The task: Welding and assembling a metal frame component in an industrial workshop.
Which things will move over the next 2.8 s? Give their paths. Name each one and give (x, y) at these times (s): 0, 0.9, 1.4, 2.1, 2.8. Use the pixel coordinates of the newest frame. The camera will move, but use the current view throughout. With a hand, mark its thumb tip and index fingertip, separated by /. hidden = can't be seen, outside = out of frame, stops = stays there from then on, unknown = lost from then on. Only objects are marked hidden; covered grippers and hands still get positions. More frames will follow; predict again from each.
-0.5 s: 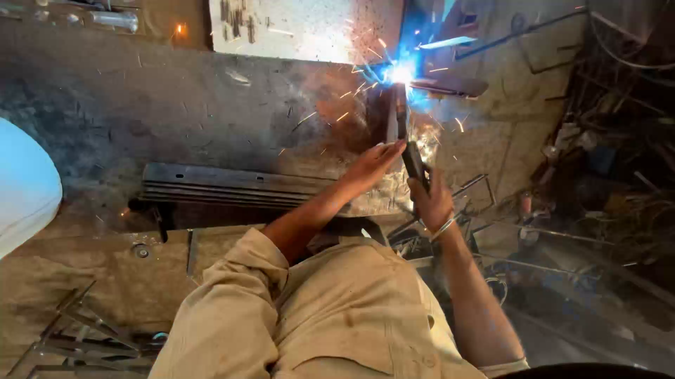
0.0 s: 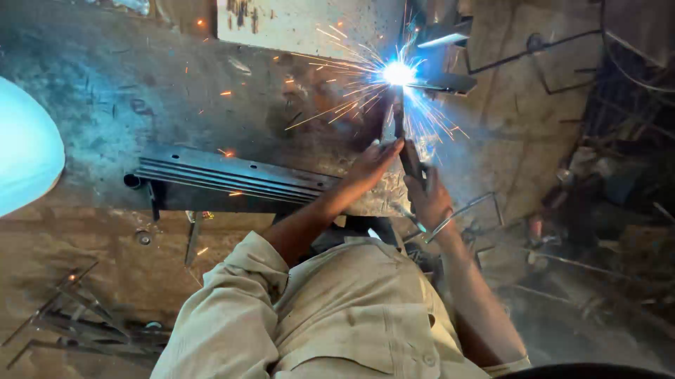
black welding torch: (408, 154) (390, 147) (382, 146) (365, 136) (359, 125)
left hand: (399, 145)/(397, 159) (379, 136)/(385, 140) (369, 137)/(373, 141) (355, 133)/(340, 133) (348, 124)/(331, 123)
right hand: (407, 178)/(415, 167) (389, 166)/(399, 157) (383, 165)/(392, 158) (370, 154)/(375, 148) (364, 143)/(369, 137)

